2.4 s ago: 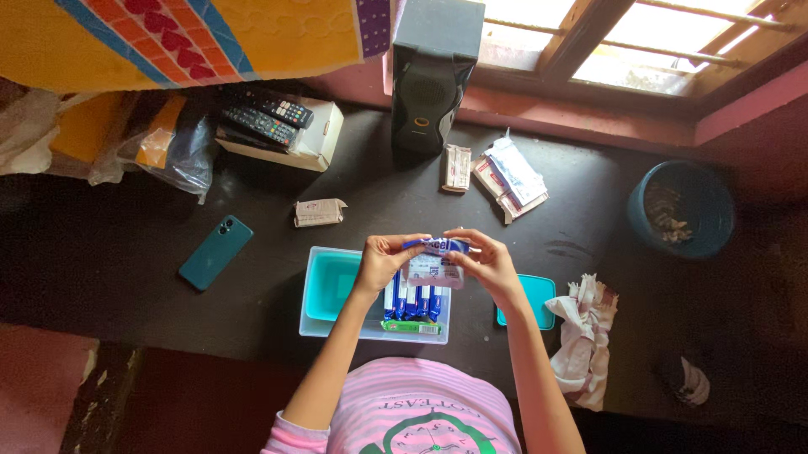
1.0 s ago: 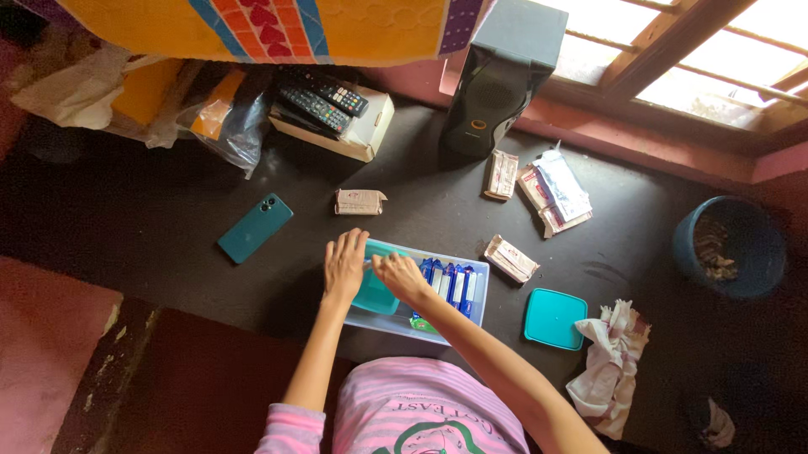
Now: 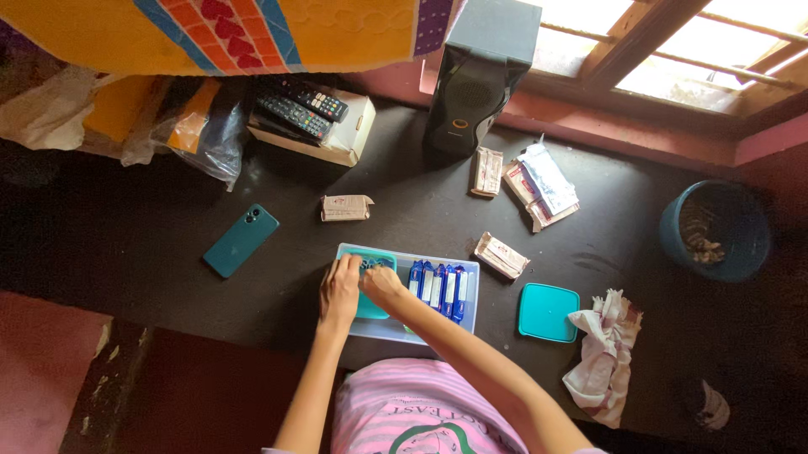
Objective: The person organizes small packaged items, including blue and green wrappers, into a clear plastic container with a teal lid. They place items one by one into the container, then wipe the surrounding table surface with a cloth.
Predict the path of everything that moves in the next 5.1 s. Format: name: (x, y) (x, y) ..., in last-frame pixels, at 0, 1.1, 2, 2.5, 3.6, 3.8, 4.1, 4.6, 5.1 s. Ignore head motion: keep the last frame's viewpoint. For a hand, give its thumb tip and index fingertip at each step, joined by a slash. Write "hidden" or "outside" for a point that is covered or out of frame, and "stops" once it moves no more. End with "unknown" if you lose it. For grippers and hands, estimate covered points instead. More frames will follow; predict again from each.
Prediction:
left hand: (350, 272)/(355, 258) (362, 274)/(363, 273) (361, 270)/(365, 268) (356, 264)/(363, 261) stops
right hand: (370, 285)/(370, 285) (450, 273)/(439, 258) (494, 273)/(507, 246) (493, 265)/(502, 238) (374, 285)/(375, 275) (374, 283)/(374, 277) (373, 282)/(374, 279) (399, 261)/(390, 254) (494, 271)/(502, 238)

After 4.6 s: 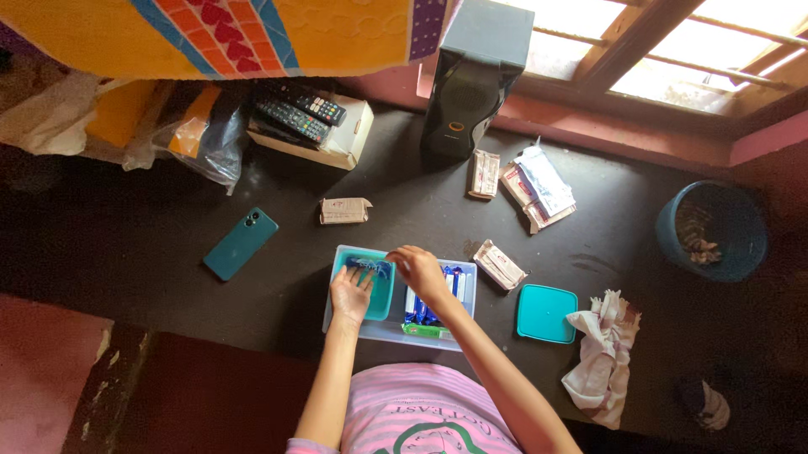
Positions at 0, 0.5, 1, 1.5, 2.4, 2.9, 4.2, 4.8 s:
blue Surf Excel sachet: (544, 180) (544, 180) (544, 180) (544, 180) (544, 180) (544, 180) (546, 179) (537, 275)
wrapped soap bar: (499, 265) (490, 260) (487, 240) (353, 270) (355, 268) (370, 270) stops
left hand: (343, 267)/(359, 262) (343, 268)/(357, 265) (340, 268)/(359, 262) (348, 274)/(355, 262) (346, 274)/(355, 265) (342, 274)/(358, 264) (457, 257)/(458, 239) (527, 269)/(534, 258)
right hand: (397, 263)/(388, 257) (492, 273)/(500, 240) (491, 254)/(489, 241) (372, 273)/(371, 267) (370, 275)/(370, 273) (434, 269)/(422, 252) (559, 194)/(561, 198) (539, 269)/(546, 258)

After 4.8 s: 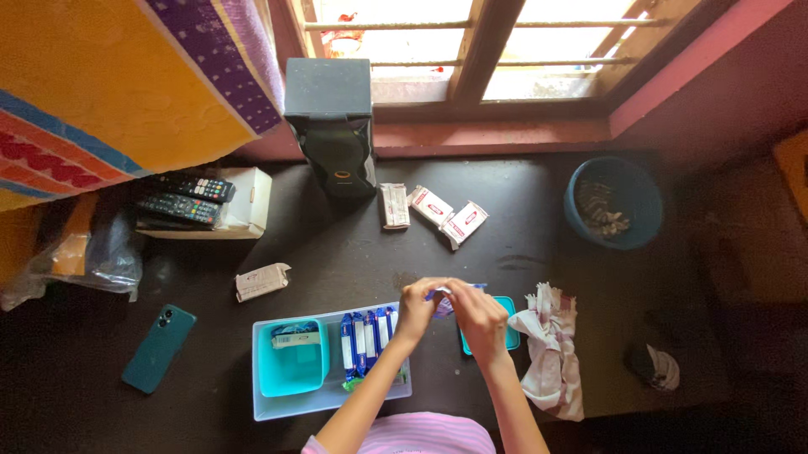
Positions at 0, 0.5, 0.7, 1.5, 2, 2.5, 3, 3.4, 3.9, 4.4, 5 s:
blue Surf Excel sachet: (452, 299) (435, 284) (432, 284) (428, 297) (417, 321) (405, 327) (376, 331) (362, 330) (296, 351) (303, 341) (304, 342)
left hand: (447, 292)/(451, 279) (426, 282)/(432, 279) (423, 291)/(426, 280) (420, 292)/(417, 276) (397, 300)/(405, 286) (394, 300)/(402, 294) (369, 305)/(374, 298) (350, 306)/(356, 303) (278, 344)/(278, 336) (284, 341)/(286, 341) (290, 343)/(292, 339)
right hand: (450, 294)/(451, 283) (453, 283)/(448, 283) (450, 278)/(448, 273) (451, 280)/(440, 274) (435, 296)/(427, 286) (431, 308)/(423, 311) (402, 304)/(395, 299) (387, 301)/(383, 299) (317, 341)/(310, 332) (321, 344)/(319, 341) (319, 344)/(318, 341)

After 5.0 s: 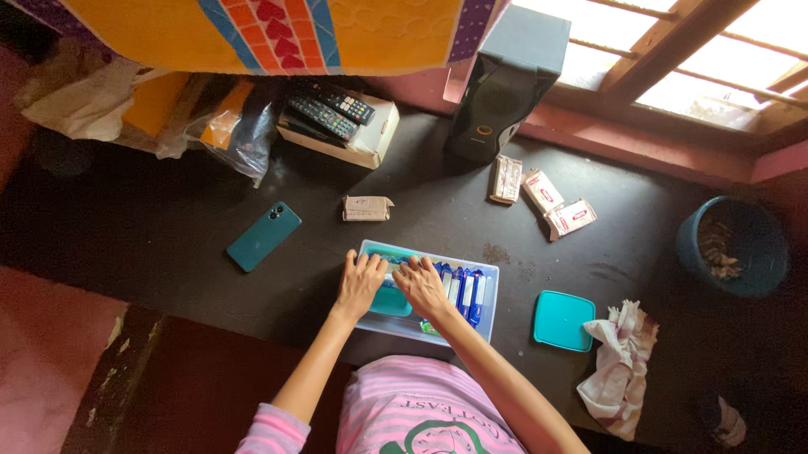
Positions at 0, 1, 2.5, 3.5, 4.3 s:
wrapped soap bar: (506, 179) (506, 179) (392, 276) (374, 284) (368, 285)
left hand: (378, 272)/(381, 269) (394, 296)/(383, 301) (387, 289)/(386, 288) (398, 324)/(377, 321) (409, 329)/(380, 297)
right hand: (402, 283)/(402, 280) (400, 282)/(397, 273) (407, 293)/(407, 273) (392, 285)/(387, 269) (387, 290)/(389, 290)

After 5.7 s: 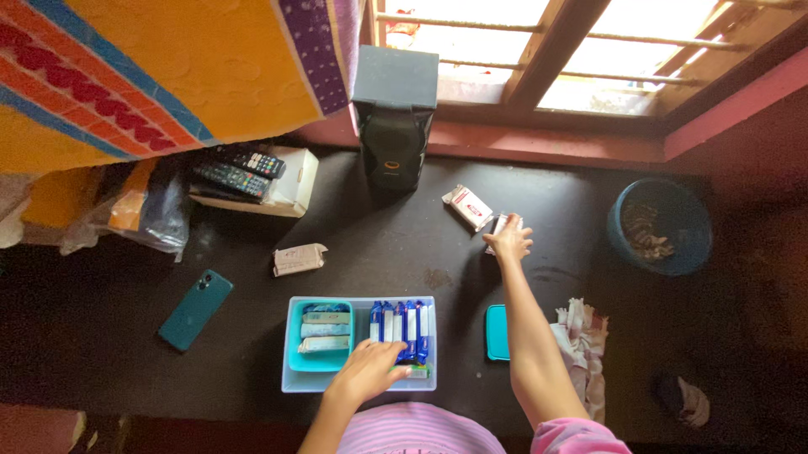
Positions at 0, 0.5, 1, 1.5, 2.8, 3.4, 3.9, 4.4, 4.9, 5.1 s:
wrapped soap bar with red logo: (500, 231) (470, 259) (311, 346) (297, 352) (292, 352) (302, 350) (297, 353) (314, 362) stops
left hand: (409, 372)/(403, 348) (315, 335)/(340, 307) (314, 361)/(313, 331) (300, 355)/(298, 341) (302, 353)/(301, 333) (304, 349)/(306, 339) (303, 351)/(309, 316) (320, 340)/(324, 342) (319, 340)/(320, 342) (322, 339)/(326, 333)
right hand: (485, 240)/(513, 217) (461, 275)/(494, 231) (338, 348)/(331, 326) (331, 350)/(328, 335) (320, 353)/(323, 340) (338, 354)/(335, 332) (341, 350)/(336, 336) (347, 364)/(343, 350) (347, 358)/(342, 347) (343, 353)/(341, 341)

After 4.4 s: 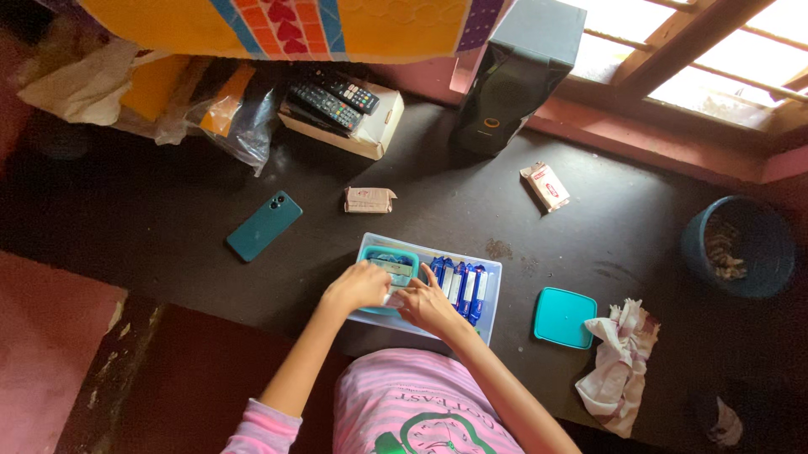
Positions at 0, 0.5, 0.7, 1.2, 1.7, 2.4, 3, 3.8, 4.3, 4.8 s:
teal plastic lid: (564, 318) (564, 318) (564, 318) (564, 318) (564, 318) (552, 300) (391, 297) (396, 284) (396, 281) (388, 279)
left hand: (381, 285)/(384, 287) (373, 286)/(373, 288) (375, 287)/(379, 282) (373, 290)/(378, 286) (381, 287)/(383, 285) (430, 308)/(447, 301) (372, 274)/(364, 251) (366, 272)/(364, 253) (368, 290)/(361, 269) (374, 303)/(363, 266)
right hand: (401, 313)/(399, 299) (399, 309)/(396, 297) (395, 303)/(395, 291) (402, 306)/(404, 295) (484, 283)/(481, 274) (543, 331)/(566, 271) (431, 305)/(431, 277) (426, 289)/(427, 285) (417, 253)/(405, 243) (403, 256)/(408, 246)

